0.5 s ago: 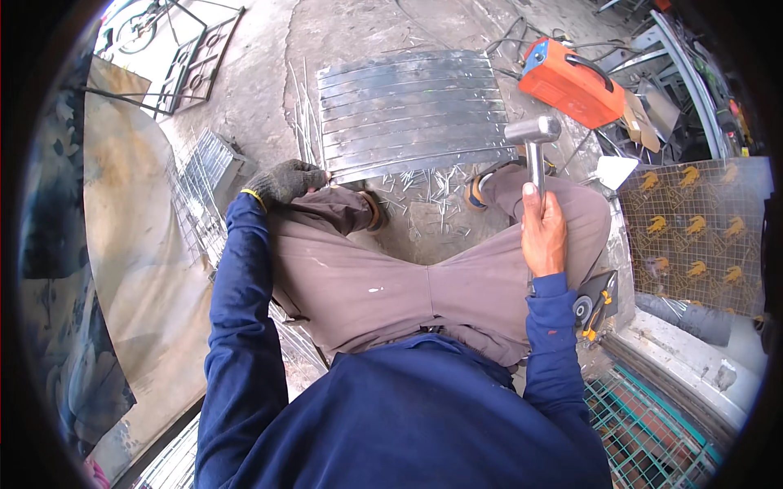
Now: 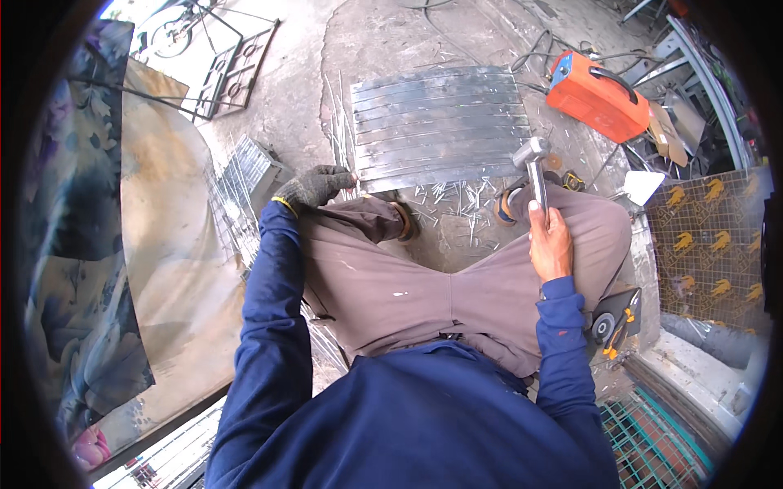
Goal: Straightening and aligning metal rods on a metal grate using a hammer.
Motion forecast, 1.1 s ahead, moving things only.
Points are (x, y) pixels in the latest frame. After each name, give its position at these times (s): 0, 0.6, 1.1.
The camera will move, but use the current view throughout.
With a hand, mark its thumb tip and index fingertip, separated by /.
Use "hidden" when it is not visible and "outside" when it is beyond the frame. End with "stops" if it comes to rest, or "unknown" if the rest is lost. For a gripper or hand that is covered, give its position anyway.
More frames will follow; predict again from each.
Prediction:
left hand: (355, 179)/(351, 190) (378, 189)/(370, 195) (382, 186)/(374, 186)
right hand: (532, 204)/(537, 224) (545, 203)/(537, 224) (547, 201)/(538, 218)

